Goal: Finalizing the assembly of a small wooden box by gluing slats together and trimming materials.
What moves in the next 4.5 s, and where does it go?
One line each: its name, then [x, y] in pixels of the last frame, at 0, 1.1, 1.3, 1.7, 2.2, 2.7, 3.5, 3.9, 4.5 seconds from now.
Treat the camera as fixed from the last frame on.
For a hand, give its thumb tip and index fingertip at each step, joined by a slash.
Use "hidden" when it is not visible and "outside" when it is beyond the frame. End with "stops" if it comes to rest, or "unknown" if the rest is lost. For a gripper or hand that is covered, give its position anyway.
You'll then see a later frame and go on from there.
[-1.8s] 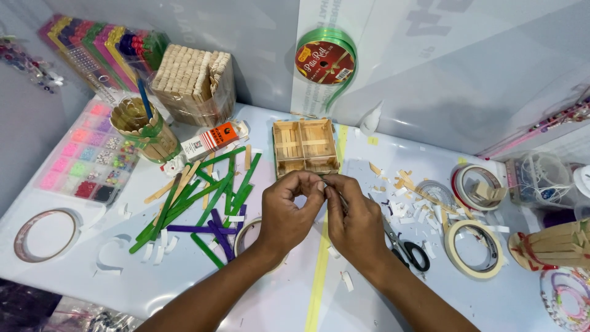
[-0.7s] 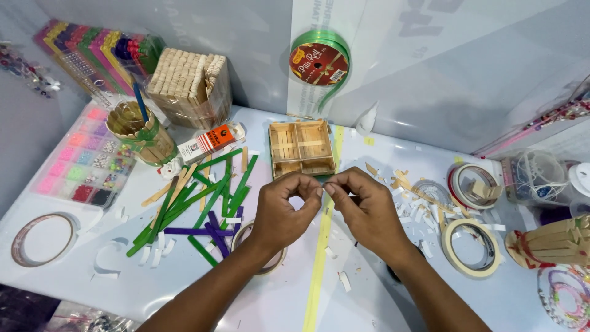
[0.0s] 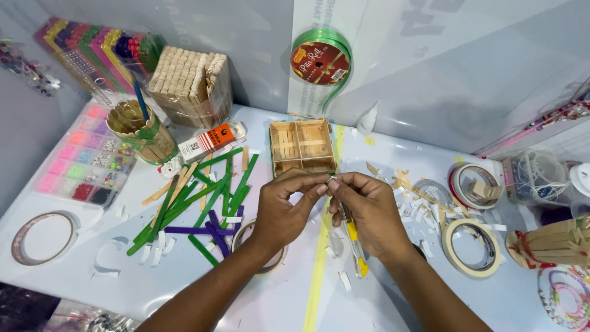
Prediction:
yellow and clear utility knife: [353, 234] [349, 202] [351, 204] [346, 206] [348, 206] [351, 204] [353, 201] [350, 201] [348, 204]
tiny green stick piece with tape: [332, 179] [323, 180] [324, 179] [324, 182] [328, 184] [323, 180] [321, 177] [325, 180] [317, 179]
left hand: [322, 184]/[327, 175] [320, 181]/[323, 177] [321, 181]/[324, 178] [320, 183]/[323, 182] [324, 185]/[327, 182] [318, 179]/[321, 176] [319, 179]/[322, 177] [324, 186]/[327, 183] [312, 181]/[316, 180]
right hand: [333, 184]/[326, 186] [333, 185]/[328, 172] [332, 185]/[329, 173] [332, 184]/[324, 177] [333, 186]/[324, 180] [333, 182]/[327, 173] [336, 179]/[327, 170] [337, 178]/[328, 171] [324, 190]/[321, 175]

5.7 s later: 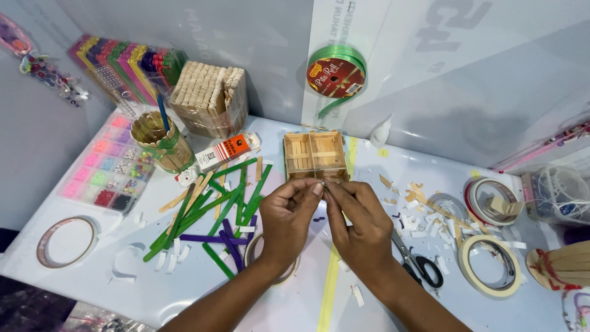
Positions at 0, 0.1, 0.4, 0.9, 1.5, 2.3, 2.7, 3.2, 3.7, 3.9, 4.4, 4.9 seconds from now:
yellow and clear utility knife: [347, 219] [347, 219] [349, 220] [350, 219] [350, 220] [365, 203] [361, 206] [365, 232] [368, 242] stops
tiny green stick piece with tape: [322, 182] [322, 182] [323, 183] [323, 182] [322, 182] [318, 179] [319, 179] [321, 182] [327, 194] [329, 198] [337, 208] [347, 194]
left hand: [320, 187]/[322, 182] [320, 188]/[323, 181] [321, 187]/[326, 180] [318, 182]/[324, 178] [317, 182]/[322, 178] [317, 181]/[320, 174] [317, 181]/[319, 175] [320, 184]/[324, 182] [327, 198]/[333, 196] [329, 200]/[336, 201] [335, 205]/[340, 209] [343, 240]/[345, 238]
right hand: [328, 193]/[328, 179] [330, 193]/[329, 177] [334, 194]/[331, 177] [333, 189]/[328, 173] [332, 190]/[325, 178] [332, 188]/[322, 177] [330, 190]/[322, 178] [346, 203]/[343, 194] [342, 196]/[330, 199] [344, 199]/[332, 201] [344, 207]/[339, 211] [354, 194]/[350, 193]

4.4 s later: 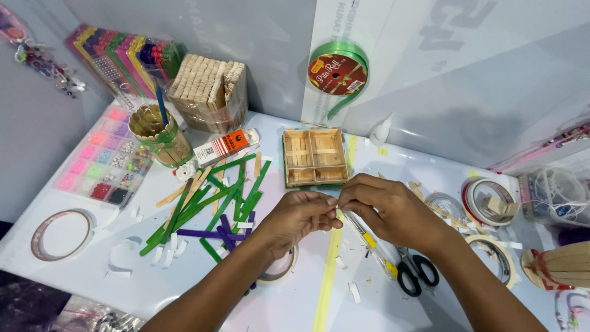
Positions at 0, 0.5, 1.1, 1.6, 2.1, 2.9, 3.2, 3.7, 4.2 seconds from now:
tiny green stick piece with tape: [336, 205] [347, 191] [336, 181] [330, 175] hidden hidden hidden hidden hidden
left hand: [335, 202]/[339, 206] [342, 236]/[344, 234] [306, 188]/[303, 177] [313, 172]/[308, 175] [310, 167]/[307, 174] [309, 166]/[306, 172] [304, 162]/[305, 170] stops
right hand: [344, 204]/[339, 207] [354, 191]/[350, 189] [343, 179]/[339, 178] [339, 172]/[336, 172] [331, 168]/[327, 168] [326, 168]/[325, 167] [324, 169]/[319, 165] [330, 167]/[318, 165] [323, 167]/[319, 167]

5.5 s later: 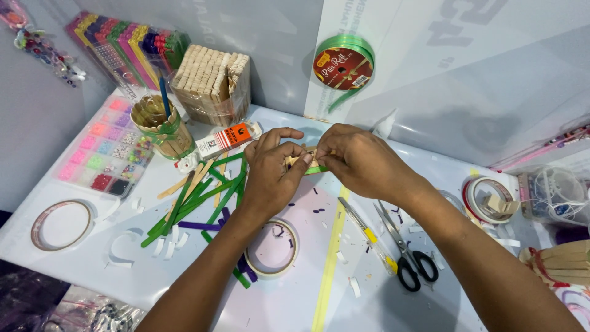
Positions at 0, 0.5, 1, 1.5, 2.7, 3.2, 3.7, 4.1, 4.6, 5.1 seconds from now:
left hand: [308, 157]/[307, 164] [308, 157]/[307, 165] [307, 157]/[306, 164] [307, 157]/[305, 165] [308, 159]/[306, 163] [313, 161]/[308, 164] [314, 163]/[308, 167] [315, 169]/[308, 172] [303, 176]/[303, 173] [299, 159]/[298, 156]
right hand: [326, 160]/[324, 163] [326, 161]/[324, 162] [325, 162]/[323, 161] [325, 162]/[322, 159] [323, 165]/[312, 148] [322, 169]/[325, 164] [323, 168]/[326, 172] [323, 174]/[325, 175] [337, 171]/[334, 172] [324, 209]/[320, 208]

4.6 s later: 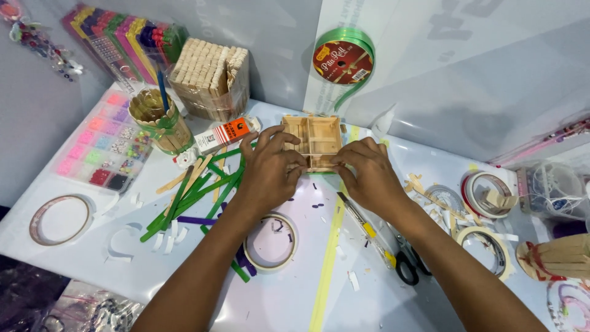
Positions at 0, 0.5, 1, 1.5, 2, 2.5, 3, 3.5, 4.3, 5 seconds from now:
tiny purple stick piece with tape: [321, 205] [320, 206] [354, 200] [391, 193] [369, 207] [352, 214] [330, 187] [337, 186] [347, 192] [349, 192]
left hand: [302, 171]/[302, 168] [298, 154]/[298, 151] [283, 136]/[282, 132] [292, 171]/[299, 160] [343, 203]/[343, 196] [353, 210]/[352, 220] [320, 181]/[328, 184] [328, 185]/[335, 186] [338, 191]/[345, 189] [341, 195]/[348, 190]
right hand: [337, 166]/[333, 167] [324, 205]/[319, 203] [373, 182]/[369, 177] [398, 199]/[395, 191] [374, 210]/[370, 204] [355, 219]/[356, 215] [358, 214]/[364, 203] [353, 219]/[360, 209] [356, 212]/[353, 191] [353, 210]/[352, 188]

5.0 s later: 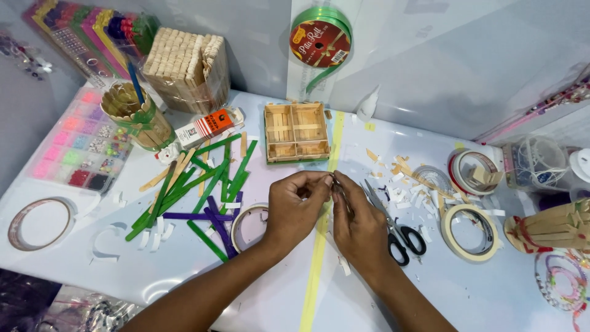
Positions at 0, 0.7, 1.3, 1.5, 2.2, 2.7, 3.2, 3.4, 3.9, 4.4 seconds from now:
yellow and clear utility knife: [347, 204] [363, 236] [358, 281] [372, 276] [374, 139] [370, 143] [359, 148] [368, 142] [352, 148] [377, 131]
tiny purple stick piece with tape: [332, 176] [334, 215] [341, 265] [354, 259] [325, 139] [325, 148] [331, 153] [329, 155] [328, 155] [322, 149]
left hand: [327, 181]/[333, 175] [330, 216]/[335, 216] [338, 264]/[344, 262] [351, 259]/[357, 256] [324, 140]/[327, 135] [323, 151]/[328, 145] [328, 154]/[333, 149] [326, 153]/[330, 149] [324, 149]/[331, 148] [317, 151]/[325, 143]
right hand: [340, 195]/[337, 173] [341, 230]/[340, 211] [345, 283]/[342, 263] [358, 277]/[355, 255] [335, 154]/[329, 131] [335, 163]/[330, 140] [342, 162]/[337, 147] [350, 157]/[344, 144] [336, 161]/[332, 157] [350, 157]/[337, 140]

